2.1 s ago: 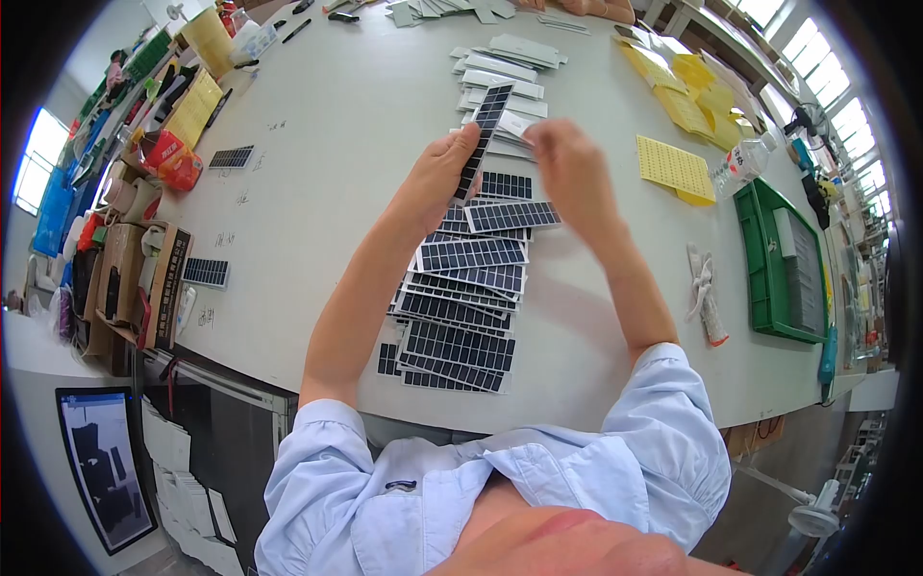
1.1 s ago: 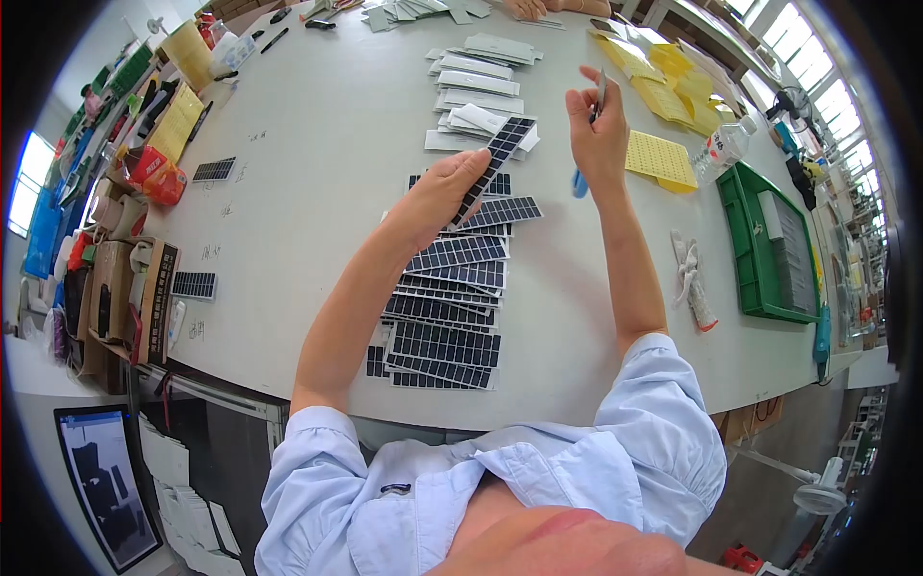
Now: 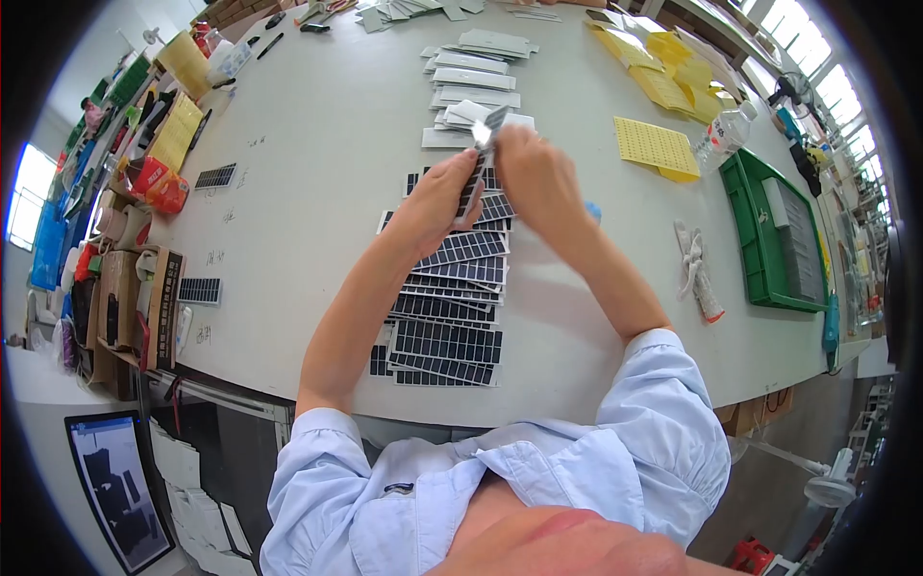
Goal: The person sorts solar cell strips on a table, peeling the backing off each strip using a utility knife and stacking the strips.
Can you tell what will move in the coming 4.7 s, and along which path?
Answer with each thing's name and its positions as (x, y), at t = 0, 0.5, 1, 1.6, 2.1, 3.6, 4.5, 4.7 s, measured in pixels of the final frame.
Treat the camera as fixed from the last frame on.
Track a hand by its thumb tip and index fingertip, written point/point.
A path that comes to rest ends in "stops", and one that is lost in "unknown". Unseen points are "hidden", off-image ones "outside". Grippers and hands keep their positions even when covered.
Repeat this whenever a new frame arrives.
blue utility knife: (590, 210) (561, 205) (559, 209) (447, 291) (449, 279) (551, 163) (545, 168) (544, 168)
solar cell strip: (479, 161) (481, 167) (479, 167) (467, 145) (463, 145) (470, 116) (462, 122) (462, 122)
left hand: (469, 148)/(477, 180) (473, 150)/(487, 181) (475, 151)/(489, 182) (457, 133)/(472, 161) (450, 132)/(465, 158) (463, 155)/(466, 142) (466, 150)/(473, 154) (463, 149)/(474, 151)
right hand: (499, 150)/(505, 149) (513, 108)/(519, 176) (508, 117)/(517, 186) (437, 294)/(489, 306) (445, 292)/(489, 301) (513, 110)/(516, 117) (502, 120)/(508, 128) (502, 121)/(506, 127)

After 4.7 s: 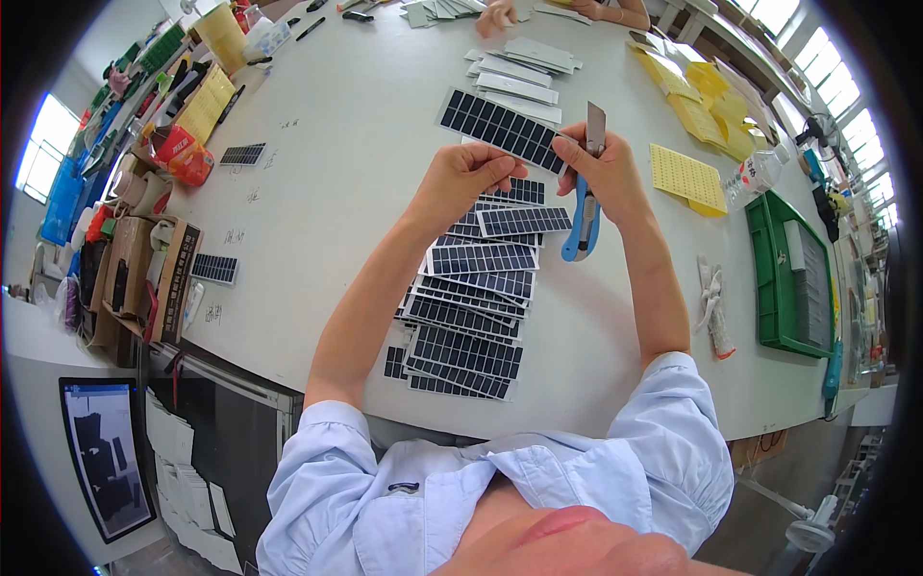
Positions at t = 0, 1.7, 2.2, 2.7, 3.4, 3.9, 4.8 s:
blue utility knife: (587, 192) hidden hidden hidden (594, 138) (590, 137) (547, 159)
solar cell strip: (503, 131) hidden hidden (536, 77) stops

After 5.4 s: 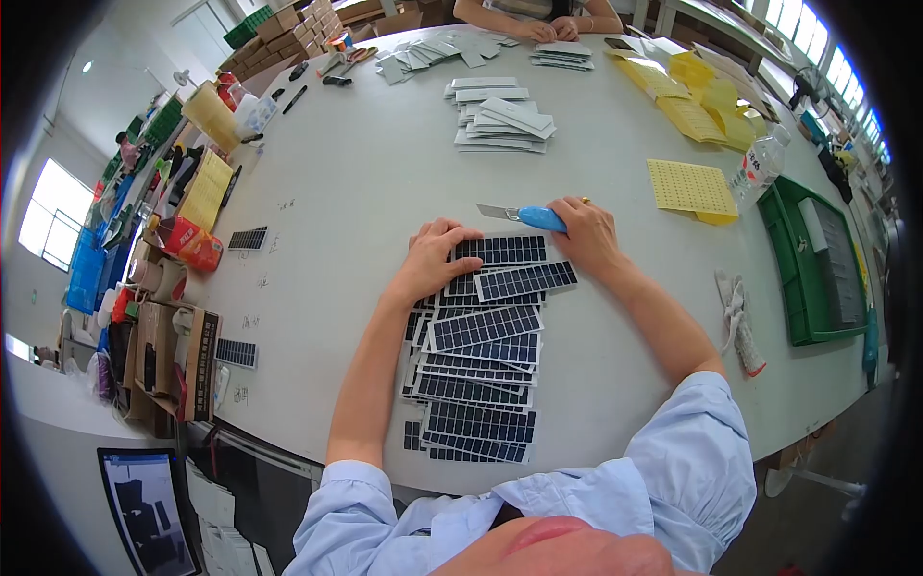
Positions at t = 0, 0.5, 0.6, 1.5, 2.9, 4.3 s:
blue utility knife: (537, 217) (535, 217) (536, 217) (534, 213) (542, 194) (563, 207)
solar cell strip: (499, 251) (508, 264) (511, 270) (507, 266) (489, 239) (507, 199)
left hand: (476, 264)/(476, 239) (483, 280)/(487, 253) (486, 283)/(490, 256) (478, 283)/(481, 252) (438, 210)/(453, 215) (462, 265)/(456, 237)
right hand: (557, 228)/(551, 215) (556, 226)/(550, 215) (555, 226)/(550, 215) (553, 227)/(548, 212) (526, 222)/(534, 222) (560, 229)/(565, 220)

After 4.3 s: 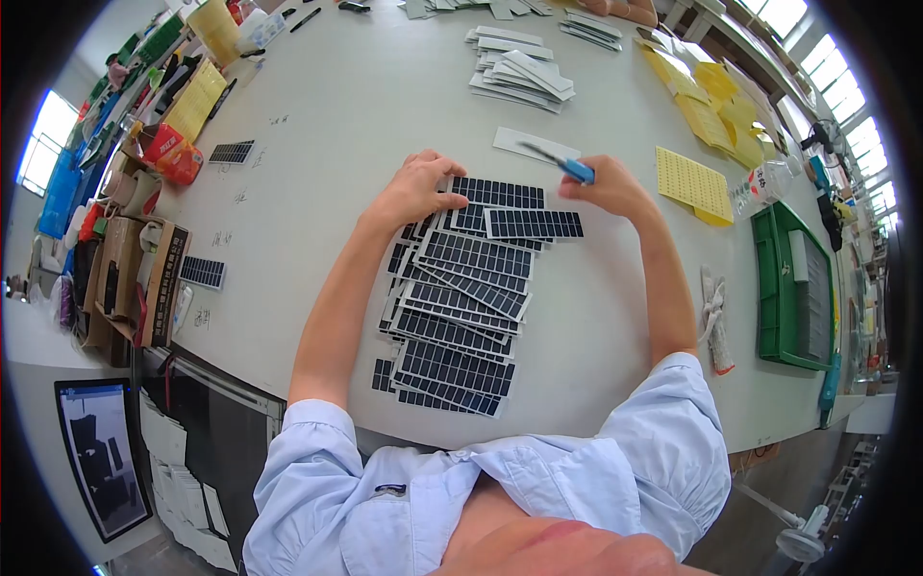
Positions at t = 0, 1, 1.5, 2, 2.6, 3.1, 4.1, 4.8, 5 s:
blue utility knife: (573, 168) (568, 151) (576, 148) (579, 156) (542, 184) (553, 171) (593, 143) (577, 150) (576, 147)
solar cell strip: (498, 193) (530, 179) (506, 160) (531, 145) stops
solar cell strip: hidden (501, 199) (501, 199) (501, 199) (501, 199) (499, 189) (510, 160) (499, 127) (512, 175)
left hand: (460, 205)/(458, 176) (490, 172)/(494, 177) (464, 153)/(468, 161) (104, 282)/(229, 305) (173, 555)/(216, 466) (159, 554)/(221, 474) (163, 443)/(268, 381) (460, 114)/(472, 116) (483, 140)/(497, 142)
right hand: (566, 189)/(572, 182) (536, 186)/(556, 143) (553, 163)/(553, 148) (566, 163)/(573, 157) (530, 217)/(539, 189) (535, 193)/(546, 184) (553, 152)/(560, 152) (555, 150)/(559, 138) (558, 145)/(562, 136)

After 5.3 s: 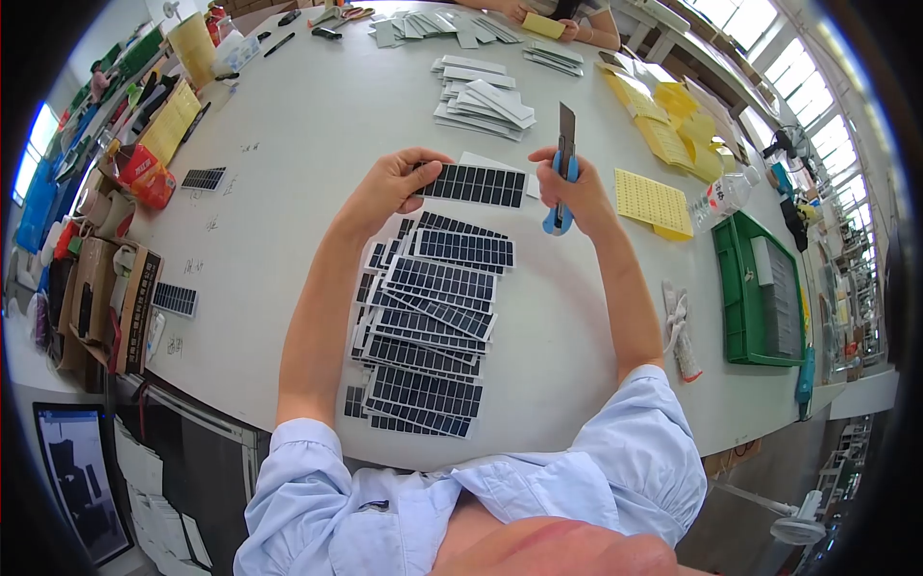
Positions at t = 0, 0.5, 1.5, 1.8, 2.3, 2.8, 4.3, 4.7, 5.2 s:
blue utility knife: (564, 170) (533, 183) (509, 217) (517, 202) (563, 167) (540, 180) (537, 185) (514, 204) (531, 190)
solar cell strip: (470, 184) (467, 199) (494, 173) (494, 173) hidden hidden hidden hidden hidden
solar cell strip: (464, 248) (464, 248) (464, 234) (462, 226) (495, 176) hidden hidden hidden hidden
solar cell strip: hidden hidden hidden (456, 254) (457, 212) (490, 178) hidden hidden hidden
solar cell strip: hidden hidden hidden hidden (457, 246) (457, 246) (487, 172) (494, 176) (494, 176)
solar cell strip: hidden hidden hidden hidden hidden (462, 226) (461, 225) (456, 220) (463, 204)
left hand: (440, 164)/(449, 168) (446, 179)/(447, 170) (427, 247)/(419, 219) (446, 228)/(430, 204) (444, 200)/(431, 208) (411, 222)/(402, 201) (421, 233)/(417, 200) (419, 206)/(416, 199) (406, 178)/(419, 180)
right hand: (533, 171)/(529, 161) (503, 189)/(505, 182) (496, 234)/(501, 214) (497, 225)/(502, 222) (532, 169)/(530, 161) (524, 178)/(534, 176) (521, 182)/(527, 178) (498, 221)/(499, 209) (505, 202)/(505, 201)

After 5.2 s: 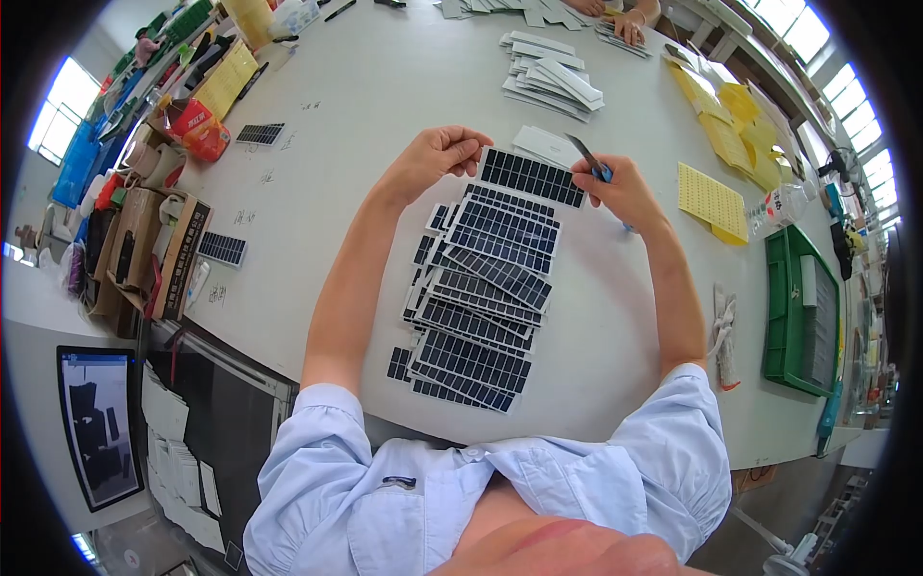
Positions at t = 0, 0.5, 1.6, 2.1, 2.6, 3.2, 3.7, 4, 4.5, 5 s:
blue utility knife: (600, 171) (600, 161) (566, 232) (459, 298) (540, 182) (584, 150) (535, 164) (576, 157) (600, 146) (630, 207)
solar cell strip: (531, 177) (516, 144) (507, 163) (512, 158) (513, 156) (500, 150) (507, 159) (493, 155) (563, 120) (553, 136)
left hand: (476, 144)/(489, 147) (529, 145)/(543, 139) (518, 152)/(520, 150) (517, 151)/(516, 150) (491, 152)/(503, 139) (529, 158)/(520, 174) (524, 162)/(515, 166) (515, 136)/(519, 157) (497, 148)/(512, 122) (459, 350)/(470, 333)
right hand: (573, 180)/(573, 179) (573, 154)/(574, 154) (519, 205)/(514, 226) (475, 294)/(494, 293) (527, 196)/(540, 203) (586, 165)/(587, 162) (549, 177)/(553, 174) (560, 156)/(566, 163) (580, 146)/(586, 143) (562, 159)/(571, 152)

